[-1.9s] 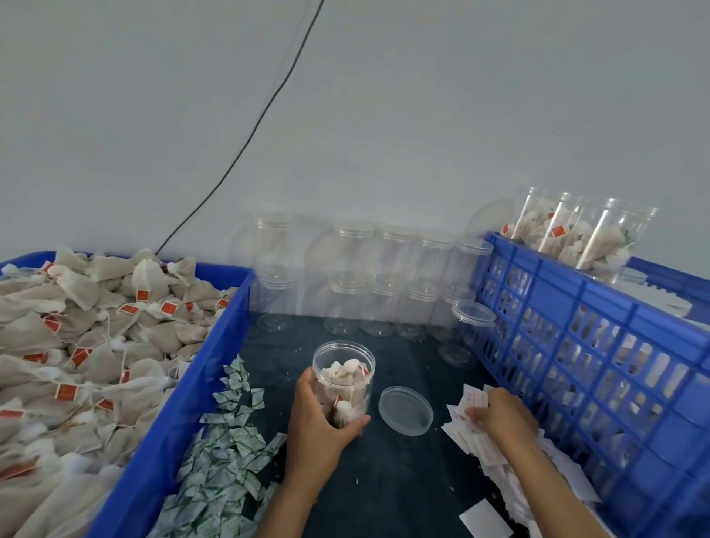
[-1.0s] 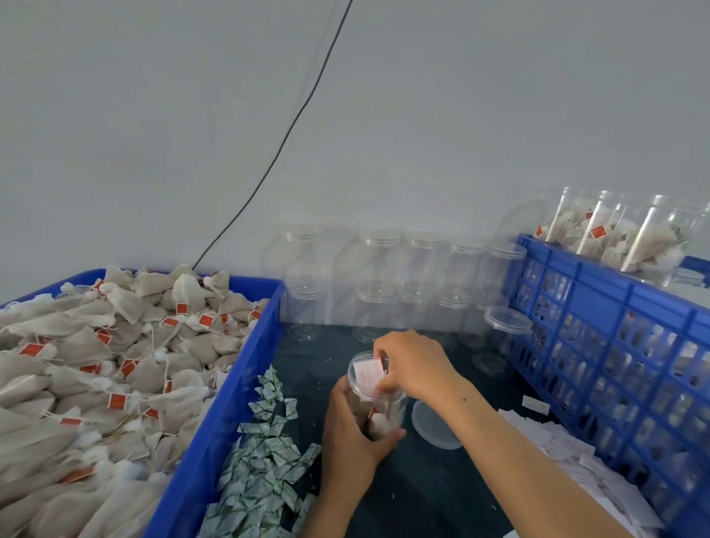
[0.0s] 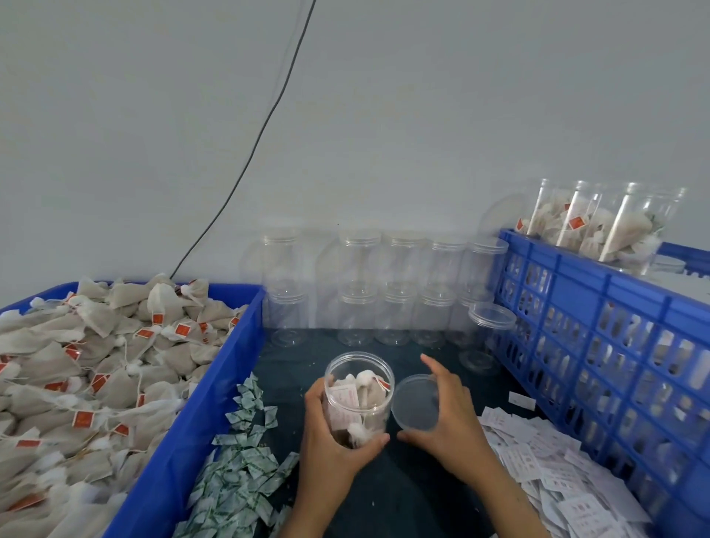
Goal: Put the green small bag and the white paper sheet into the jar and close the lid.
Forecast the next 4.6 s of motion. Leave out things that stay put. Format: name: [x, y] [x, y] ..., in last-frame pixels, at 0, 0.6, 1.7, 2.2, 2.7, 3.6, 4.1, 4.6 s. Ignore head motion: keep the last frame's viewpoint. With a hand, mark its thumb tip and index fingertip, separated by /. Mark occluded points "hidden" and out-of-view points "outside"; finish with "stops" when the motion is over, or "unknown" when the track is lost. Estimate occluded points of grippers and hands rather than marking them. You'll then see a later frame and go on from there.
clear plastic jar: [358, 400] [376, 418] [360, 409] [354, 412] [367, 412] [356, 413] stops
clear round lid: [418, 403] [422, 398] [401, 387] [364, 377] [407, 388] [396, 393] stops
white paper sheet: [343, 406] hidden hidden [348, 414] [370, 403] [365, 400] stops
left hand: [392, 447]/[340, 380] [417, 427]/[388, 389] [393, 462]/[342, 389] [390, 452]/[346, 386] [353, 405]/[337, 374] [341, 399]/[342, 389] [342, 401]/[331, 385] [335, 399]/[334, 390]
right hand: [393, 436]/[421, 352] [390, 427]/[426, 353] [373, 395]/[412, 328] [341, 383]/[334, 349] [389, 380]/[391, 346] [385, 379]/[380, 349] [390, 385]/[383, 367] [377, 402]/[386, 359]

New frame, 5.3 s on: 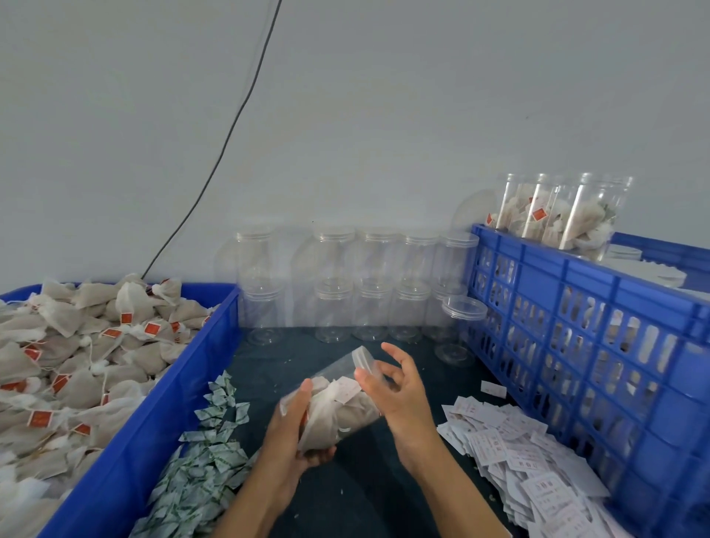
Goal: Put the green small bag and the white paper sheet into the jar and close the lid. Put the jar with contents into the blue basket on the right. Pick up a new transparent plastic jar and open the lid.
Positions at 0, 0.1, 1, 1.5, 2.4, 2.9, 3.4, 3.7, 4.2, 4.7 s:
clear plastic jar: [332, 402] [331, 399] [471, 276] [635, 213] [660, 234] [652, 237] [643, 231] stops
clear round lid: [369, 374] [369, 372] [480, 233] [650, 163] [672, 193] [669, 190] [677, 187] stops
clear plastic jar: [458, 331] [458, 331] [458, 331] [458, 331] [458, 331] [458, 331] [458, 331] [458, 331] [459, 327] [436, 309]
clear round lid: [465, 307] [465, 307] [465, 307] [465, 307] [465, 307] [465, 307] [465, 307] [465, 307] [463, 307] [446, 294]
left hand: [314, 383]/[326, 389] [310, 382]/[322, 388] [429, 268]/[440, 270] [591, 236]/[590, 213] [635, 266]/[637, 248] [543, 261]/[574, 253] [412, 292]/[432, 284] [409, 322]/[419, 311] [460, 346]/[449, 318] [445, 320]/[430, 290]
right hand: [349, 371]/[376, 341] [348, 371]/[370, 341] [443, 277]/[500, 247] [603, 202]/[667, 180] [624, 234]/[671, 225] [675, 229]/outside [527, 241]/[543, 211] [493, 283]/[505, 261] [463, 333]/[479, 314] [437, 324]/[454, 294]

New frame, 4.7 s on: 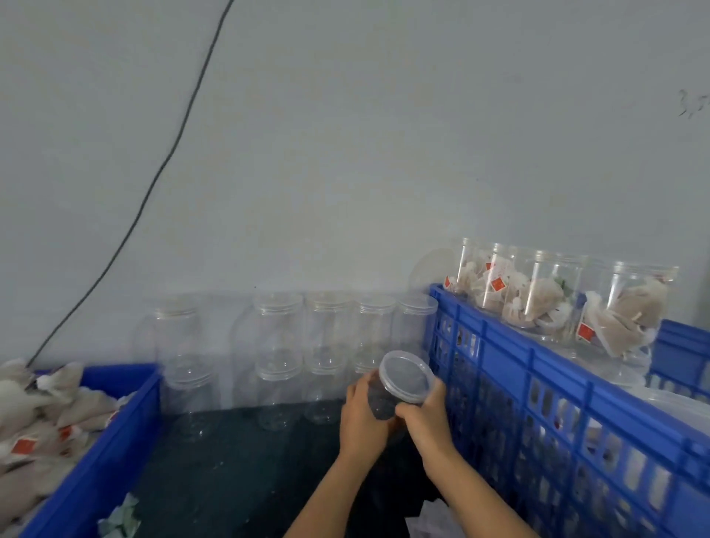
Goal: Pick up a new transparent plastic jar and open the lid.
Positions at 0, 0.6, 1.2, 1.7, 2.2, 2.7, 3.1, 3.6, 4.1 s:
clear plastic jar: [396, 394] outside outside outside outside outside outside outside outside
clear round lid: [406, 376] [308, 494] outside outside outside outside outside outside outside
left hand: [406, 411]/[389, 371] outside/[259, 498] outside/[265, 514] outside/[265, 527] outside/[259, 535] outside/[258, 535] outside/[258, 533] outside outside
right hand: [398, 414]/[415, 373] outside/[312, 472] outside/[316, 481] outside/[282, 511] outside/[315, 490] outside/[324, 477] outside/[321, 482] outside/[311, 501] outside/[292, 520]

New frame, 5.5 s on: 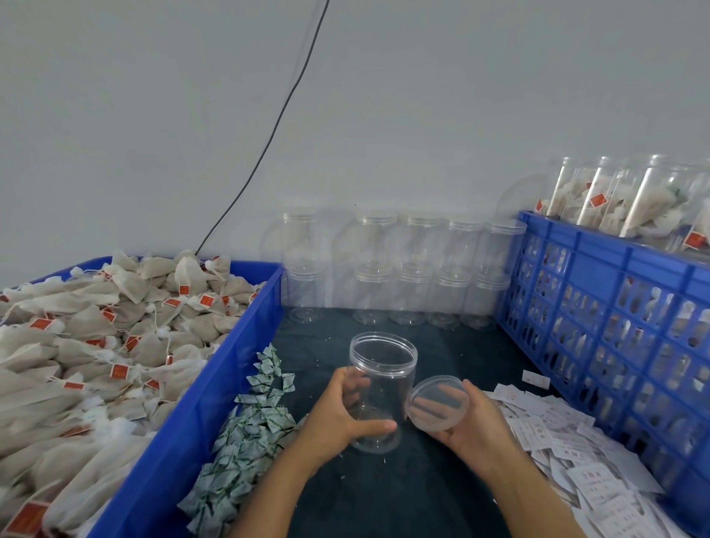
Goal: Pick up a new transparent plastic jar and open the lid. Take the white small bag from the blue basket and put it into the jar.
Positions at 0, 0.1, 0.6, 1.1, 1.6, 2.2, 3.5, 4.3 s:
clear plastic jar: [380, 393] [379, 394] [370, 393] [367, 382] stops
clear round lid: [437, 403] [434, 408] [426, 418] [414, 406] stops
bunch of white tea bags: hidden hidden hidden hidden hidden hidden [123, 313] [174, 301]
left hand: [394, 431]/[369, 372] [392, 436]/[373, 378] [354, 429]/[341, 362] [280, 286]/[294, 284] [105, 366]/[116, 351] [101, 361]/[105, 337] [84, 306]/[97, 319] [100, 314]/[95, 311]
right hand: [454, 381]/[430, 387] [443, 391]/[435, 392] [446, 407]/[439, 393] [354, 269]/[330, 267] [186, 332]/[157, 337] [171, 327]/[168, 326] [104, 321]/[114, 316] [161, 298]/[162, 290]

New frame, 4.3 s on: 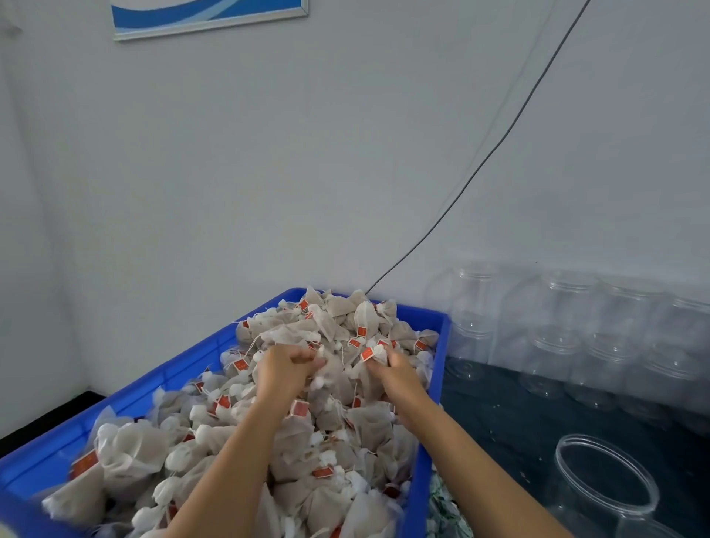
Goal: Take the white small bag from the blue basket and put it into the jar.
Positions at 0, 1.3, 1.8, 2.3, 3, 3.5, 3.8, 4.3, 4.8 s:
bunch of white tea bags: [376, 356] [359, 371] [410, 353] [381, 354] [493, 336] [514, 358] [557, 363] [700, 406] [665, 424]
white tea bag: hidden hidden hidden hidden hidden [373, 384] [451, 354] [607, 456] outside
left hand: [322, 359]/[320, 356] [353, 354]/[342, 363] [356, 432]/[363, 410] [365, 344]/[369, 351] [390, 422]/[386, 395] [394, 357]/[377, 375] [470, 317]/[454, 334] [621, 422]/[608, 429] [577, 402]/[587, 397]
right hand: [366, 352]/[367, 344] [336, 380]/[346, 366] [394, 338]/[407, 330] [366, 358]/[369, 344] [484, 325]/[491, 325] [506, 344]/[511, 347] [544, 352]/[548, 349] [686, 388]/[697, 382] [657, 417]/[656, 416]

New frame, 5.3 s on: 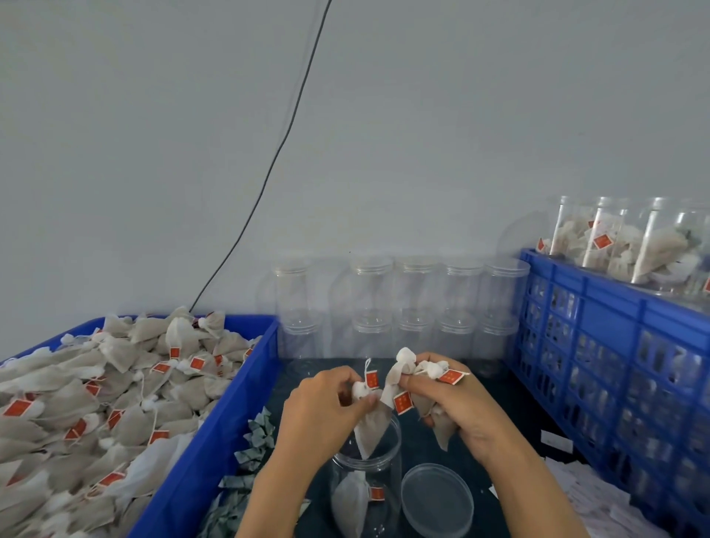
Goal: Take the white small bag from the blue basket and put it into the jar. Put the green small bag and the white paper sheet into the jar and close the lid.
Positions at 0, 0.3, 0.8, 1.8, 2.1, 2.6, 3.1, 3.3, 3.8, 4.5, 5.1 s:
clear plastic jar: [366, 477] [366, 477] [366, 477] [366, 477] [366, 477] [366, 477] [366, 477] [366, 477] [366, 477] [367, 468] [372, 462]
bunch of white tea bags: [422, 388] [418, 384] [415, 394] [365, 478] [365, 478] [365, 478] [365, 478] [365, 478] [365, 478] [367, 467] [371, 465]
white paper sheet: hidden hidden hidden hidden hidden hidden hidden hidden hidden [510, 465] [508, 422]
left hand: [382, 391]/[369, 388] [373, 409]/[369, 411] [369, 403]/[368, 401] [365, 425]/[358, 416] [342, 404]/[361, 414] [302, 373]/[335, 373] [316, 518]/[306, 489] [309, 505]/[304, 489] [368, 407]/[368, 400] [404, 504]/[349, 423] [401, 502]/[354, 428]
right hand: [393, 374]/[400, 378] [392, 369]/[396, 372] [384, 371]/[382, 374] [370, 374]/[365, 378] [375, 409]/[354, 432] [364, 412]/[346, 427] [400, 381]/[374, 395] [420, 378]/[394, 391] [456, 388]/[434, 398] [521, 470]/[520, 441] [521, 412]/[519, 422]

